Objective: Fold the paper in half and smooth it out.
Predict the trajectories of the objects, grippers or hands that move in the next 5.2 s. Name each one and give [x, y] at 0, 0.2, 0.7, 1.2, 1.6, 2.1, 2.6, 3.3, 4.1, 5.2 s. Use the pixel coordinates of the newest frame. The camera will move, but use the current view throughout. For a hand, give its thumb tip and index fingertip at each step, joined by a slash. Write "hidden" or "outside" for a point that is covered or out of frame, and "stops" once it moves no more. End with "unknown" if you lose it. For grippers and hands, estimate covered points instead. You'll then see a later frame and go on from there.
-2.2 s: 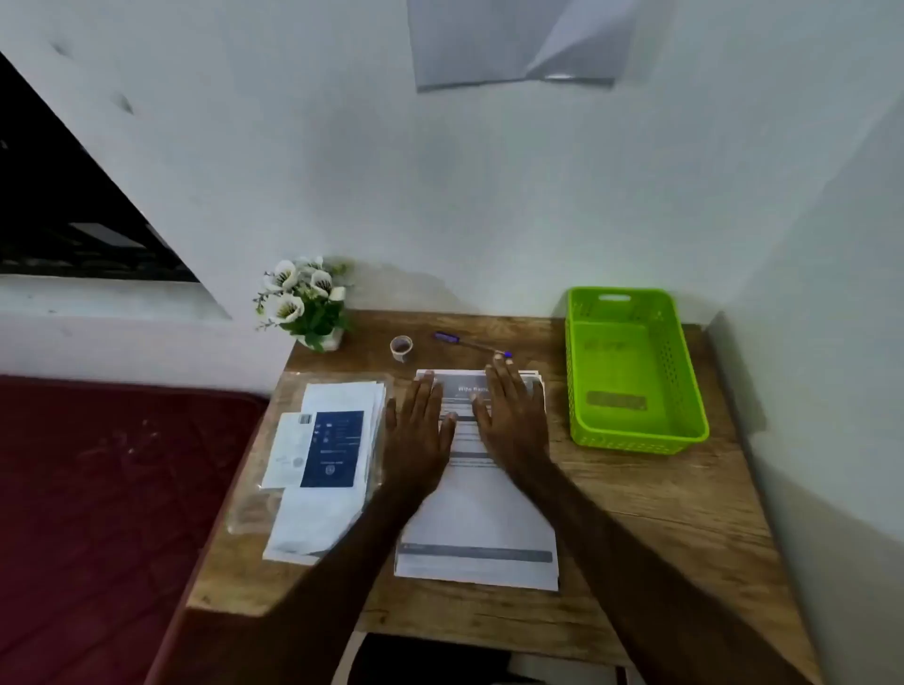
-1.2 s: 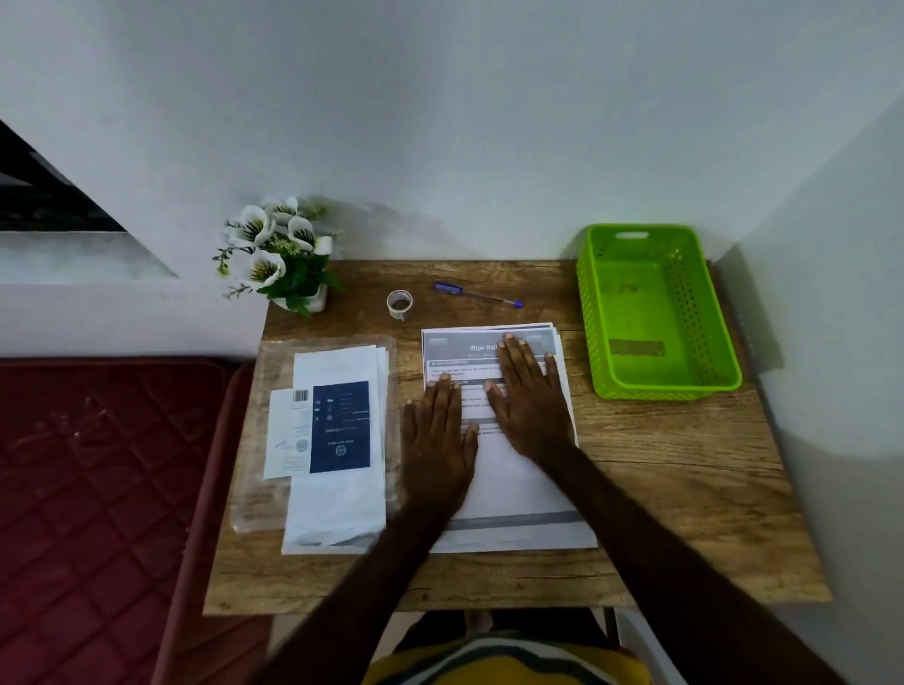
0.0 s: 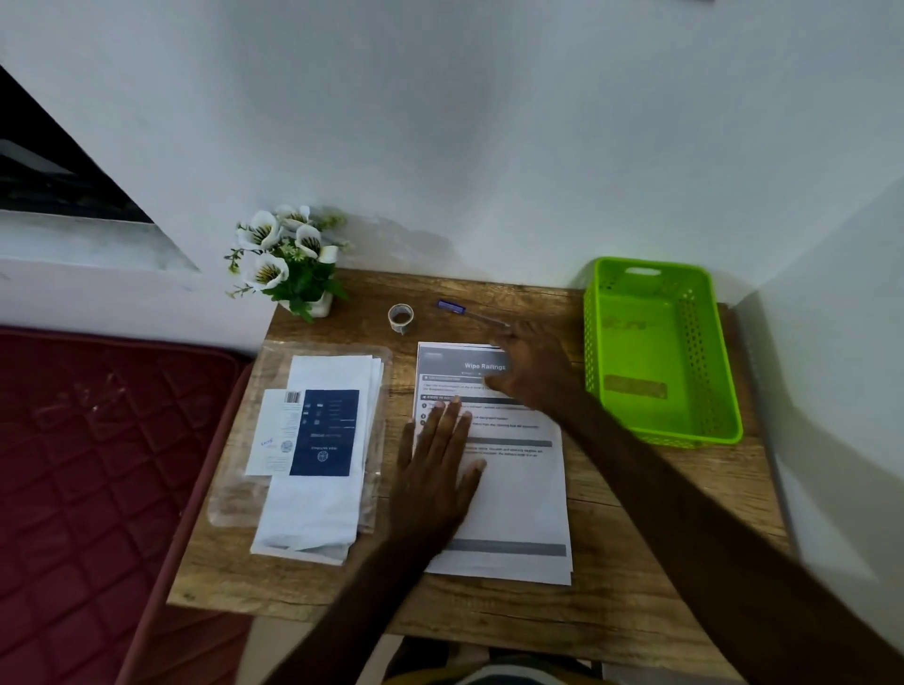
printed white paper sheet: [490, 456] [490, 456] [488, 456] [487, 421] [484, 436] [478, 454] [472, 451] [485, 439] [483, 435] [462, 410]
left hand: [476, 458]/[463, 412] [485, 486]/[473, 435] [473, 477]/[462, 431] [464, 462]/[452, 417] [441, 453]/[438, 451] [446, 419]/[432, 384] [442, 423]/[431, 386] [446, 427]/[417, 377] [452, 435]/[406, 371] [447, 423]/[432, 383]
right hand: [481, 379]/[491, 335] [477, 381]/[488, 346] [482, 374]/[489, 357] [495, 358]/[496, 353] [490, 388]/[491, 380] [463, 401]/[481, 385] [458, 411]/[466, 375] [471, 402]/[483, 361] [474, 397]/[478, 358] [471, 411]/[480, 379]

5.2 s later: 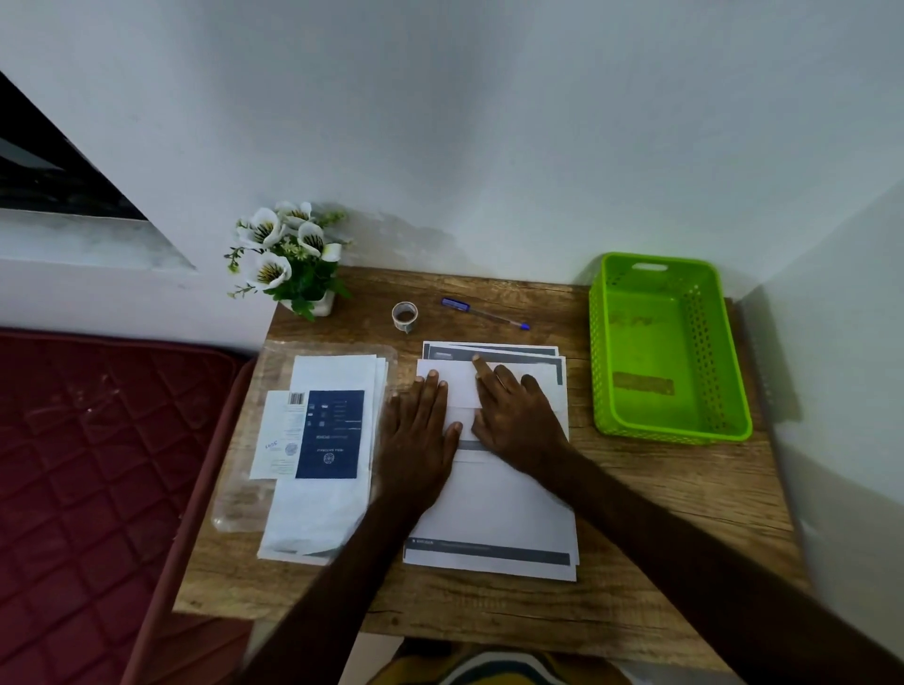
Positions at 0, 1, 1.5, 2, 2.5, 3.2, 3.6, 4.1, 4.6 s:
printed white paper sheet: [469, 410] [488, 406] [488, 410] [487, 412] [484, 403] [477, 401] [466, 401] [470, 402] [487, 404]
right hand: [478, 410]/[486, 378] [509, 399]/[520, 367] [484, 395]/[498, 360] [482, 402]/[493, 365] [488, 383]/[494, 370] [495, 430]/[494, 397] [478, 404]/[483, 388] [475, 427]/[483, 384] [512, 434]/[535, 389]

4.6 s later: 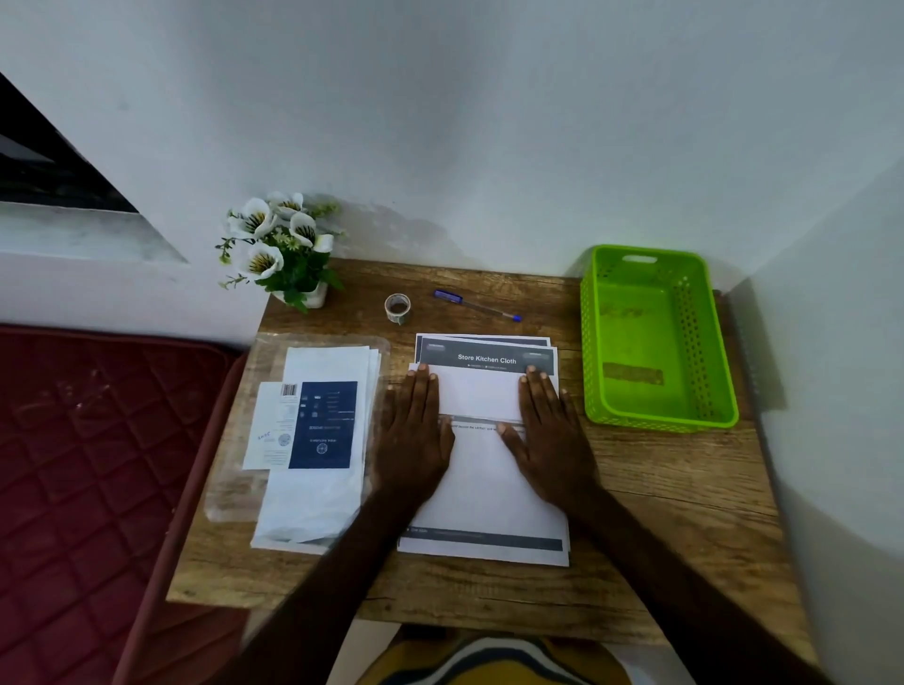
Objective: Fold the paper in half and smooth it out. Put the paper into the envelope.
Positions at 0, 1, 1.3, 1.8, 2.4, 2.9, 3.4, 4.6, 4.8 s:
printed white paper sheet: [479, 394] [475, 409] [465, 411] [423, 440] stops
white envelope: [315, 475] [315, 475] [315, 475] [315, 475] [315, 475] [313, 476] [304, 478] [341, 382] [357, 434]
left hand: [444, 419]/[428, 376] [442, 416]/[428, 378] [396, 396]/[389, 361] [300, 406]/[295, 369] [271, 412]/[264, 378] [272, 407]/[265, 374] [271, 406]/[266, 371] [238, 345]/[269, 394] [291, 378]/[310, 426]
right hand: [505, 424]/[527, 379] [504, 424]/[527, 381] [501, 432]/[512, 391] [357, 532]/[358, 508] [334, 518]/[343, 518] [323, 525]/[334, 520] [318, 519]/[319, 507] [450, 341]/[434, 348] [439, 383]/[428, 392]

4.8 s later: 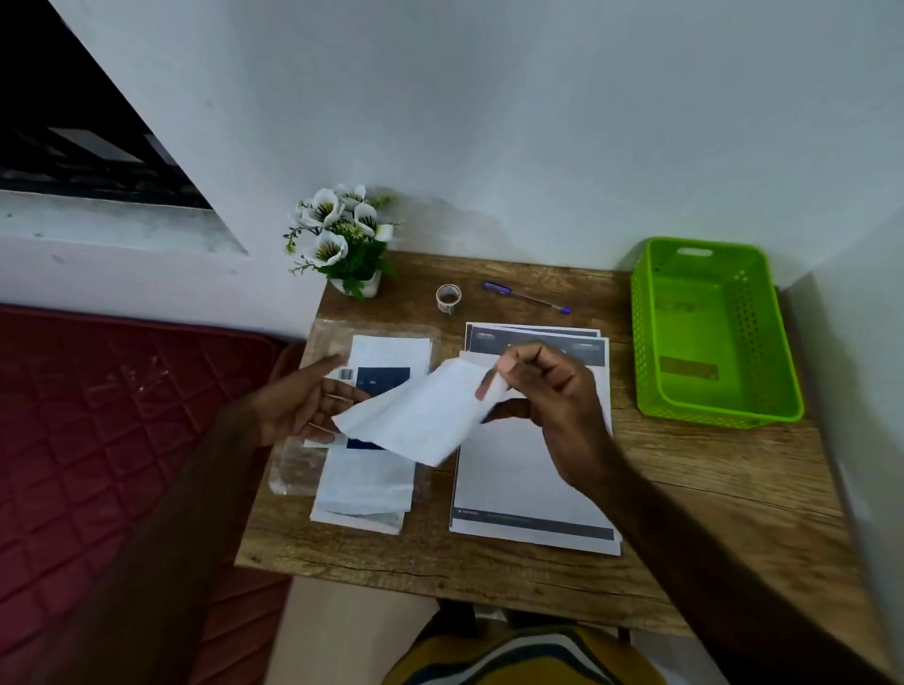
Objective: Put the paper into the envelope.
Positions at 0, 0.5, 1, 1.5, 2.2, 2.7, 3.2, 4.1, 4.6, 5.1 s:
printed white paper sheet: [477, 357] [477, 357] [477, 357] [477, 357] [539, 377] [532, 378] [544, 371] [582, 419] [584, 421] [574, 411]
white envelope: [421, 411] [416, 389] [418, 391] [411, 382] [409, 379] [411, 380] [410, 382] [405, 382] stops
left hand: [357, 358]/[368, 406] [340, 356]/[340, 351] [376, 367]/[371, 350] [472, 442]/[442, 392] [475, 440]/[444, 392] [477, 438]/[445, 392] [475, 441]/[444, 394] [476, 435]/[456, 420] [470, 441]/[458, 426] [462, 421]/[450, 419]
right hand: [507, 361]/[496, 370] [494, 416]/[513, 380] [488, 417]/[500, 389] [537, 400]/[576, 385] [551, 394]/[602, 390] [573, 386]/[586, 397] [580, 380]/[587, 384] [644, 419]/[653, 408] [643, 429]/[652, 416] [635, 416]/[641, 403]

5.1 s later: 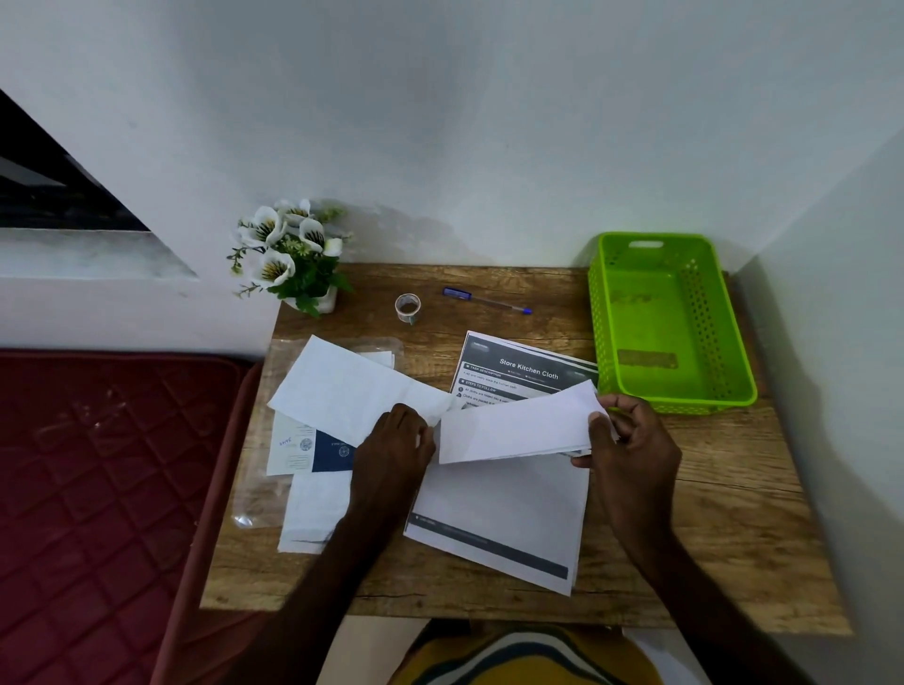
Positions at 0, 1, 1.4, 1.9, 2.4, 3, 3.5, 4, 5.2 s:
printed white paper sheet: [520, 427] [493, 432] [479, 429] [470, 437] hidden hidden hidden hidden hidden
stack of printed sheets: [508, 470] [508, 470] [508, 470] [508, 470] [508, 470] [498, 443] [493, 436] [483, 450] [483, 450]
left hand: [429, 433]/[417, 432] [437, 434]/[425, 433] [435, 431]/[425, 433] [443, 439]/[430, 434] [450, 435]/[435, 432] [445, 434]/[433, 433] [442, 428]/[435, 434] [441, 442]/[439, 431] [449, 455]/[450, 443]
right hand: [596, 414]/[601, 401] [551, 446]/[564, 439] [540, 447]/[546, 440] [482, 435]/[482, 433] [455, 423]/[447, 422] [509, 446]/[560, 413] [506, 420]/[537, 383] [487, 447]/[482, 424] [470, 433]/[463, 403]

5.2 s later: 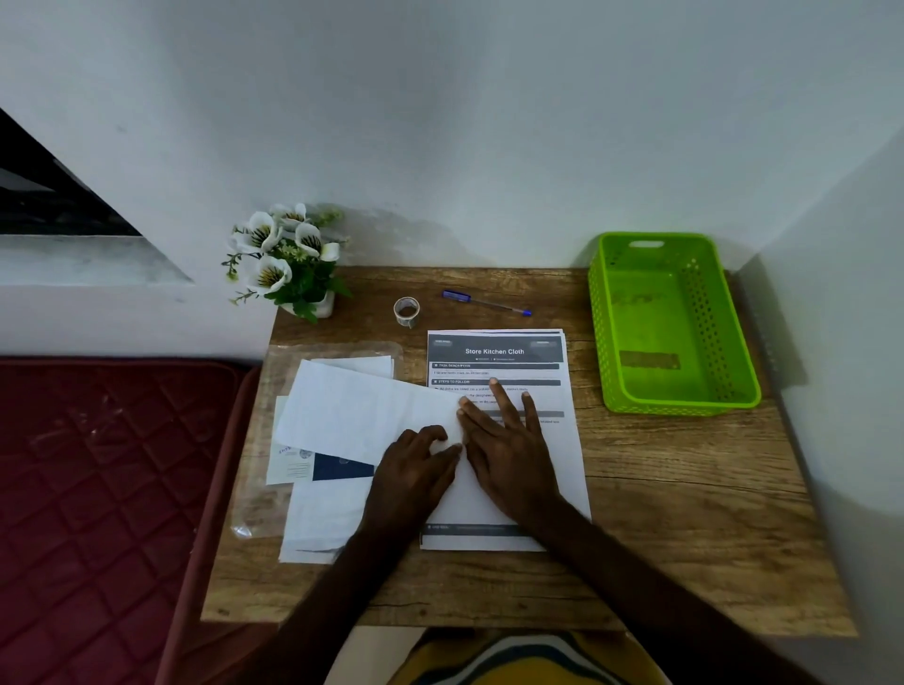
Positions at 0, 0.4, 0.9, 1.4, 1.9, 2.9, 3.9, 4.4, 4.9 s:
white envelope: [370, 417] [370, 416] [369, 417] [370, 418] [370, 418] [362, 418] [408, 394] [495, 433] [490, 443]
left hand: [451, 460]/[452, 447] [456, 465]/[455, 444] [454, 463]/[454, 445] [456, 472]/[456, 455] [455, 471]/[455, 457] [462, 404]/[447, 388] [467, 310]/[458, 329] [442, 334]/[449, 344] [441, 355]/[435, 362]
right hand: [471, 437]/[464, 407] [469, 418]/[469, 386] [461, 412]/[495, 354] [463, 390]/[501, 341] [459, 418]/[501, 361] [454, 477]/[456, 466] [482, 386]/[473, 394] [522, 333]/[512, 338] [517, 358]/[517, 357]

